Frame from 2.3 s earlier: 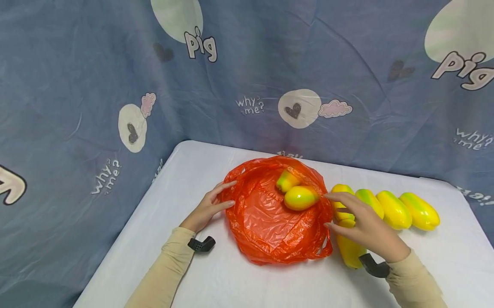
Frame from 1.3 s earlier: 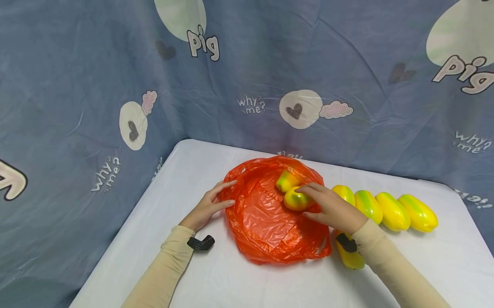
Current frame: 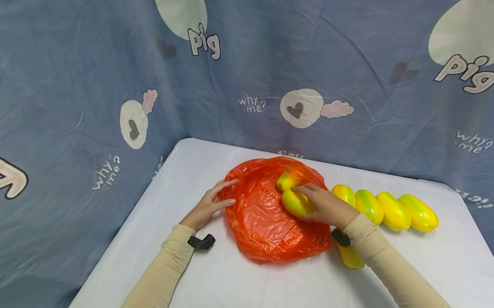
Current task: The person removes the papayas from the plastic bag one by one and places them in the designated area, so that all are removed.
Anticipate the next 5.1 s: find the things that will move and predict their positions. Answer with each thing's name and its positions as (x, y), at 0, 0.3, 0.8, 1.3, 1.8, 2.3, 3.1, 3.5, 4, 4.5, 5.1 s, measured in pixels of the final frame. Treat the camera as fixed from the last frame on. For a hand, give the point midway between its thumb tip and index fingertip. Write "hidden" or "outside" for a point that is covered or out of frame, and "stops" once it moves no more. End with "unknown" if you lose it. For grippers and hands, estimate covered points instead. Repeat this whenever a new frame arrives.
yellow-green papaya: (297, 203) (296, 203) (296, 203) (300, 200) (308, 198) (318, 200) (346, 203) (360, 208) (374, 216) (379, 230) (383, 242)
right hand: (287, 202) (286, 202) (286, 201) (292, 198) (300, 197) (312, 199) (342, 203) (356, 209) (371, 216) (375, 228) (377, 240)

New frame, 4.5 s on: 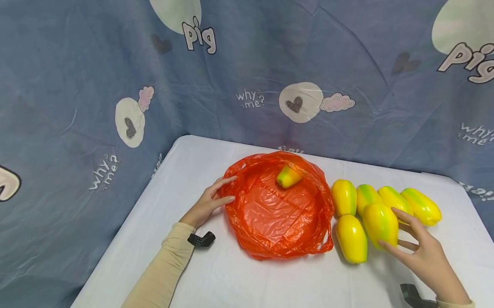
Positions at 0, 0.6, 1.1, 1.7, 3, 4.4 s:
yellow-green papaya: (381, 226) (385, 238) (383, 243) (380, 239) stops
right hand: (377, 224) (379, 235) (377, 238) (377, 236) (377, 214) (296, 200)

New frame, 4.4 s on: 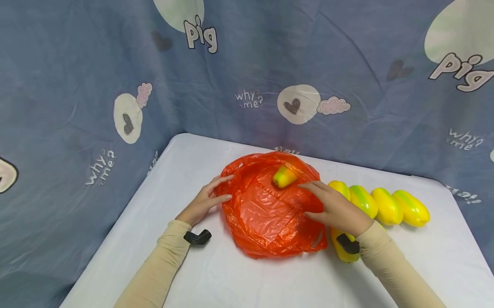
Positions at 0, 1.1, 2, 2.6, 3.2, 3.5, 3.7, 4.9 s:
yellow-green papaya: (286, 175) (284, 178) (282, 186) (283, 194) (280, 196) (280, 196) (281, 196) (299, 191)
right hand: (292, 199) (275, 180) (271, 186) (268, 190) (265, 193) (266, 193) (267, 193) (288, 188)

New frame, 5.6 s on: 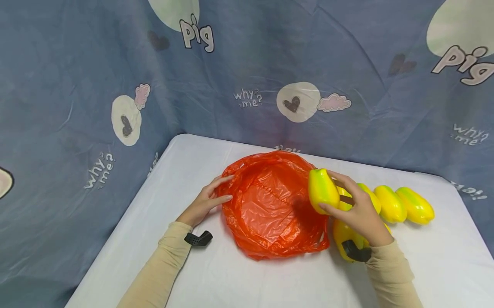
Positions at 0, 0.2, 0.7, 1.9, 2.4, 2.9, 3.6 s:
yellow-green papaya: (323, 191) (331, 193) (360, 199) (401, 214) (412, 228) (411, 234) hidden
right hand: (314, 188) (322, 190) (353, 197) (396, 209) (405, 222) (405, 226) unknown

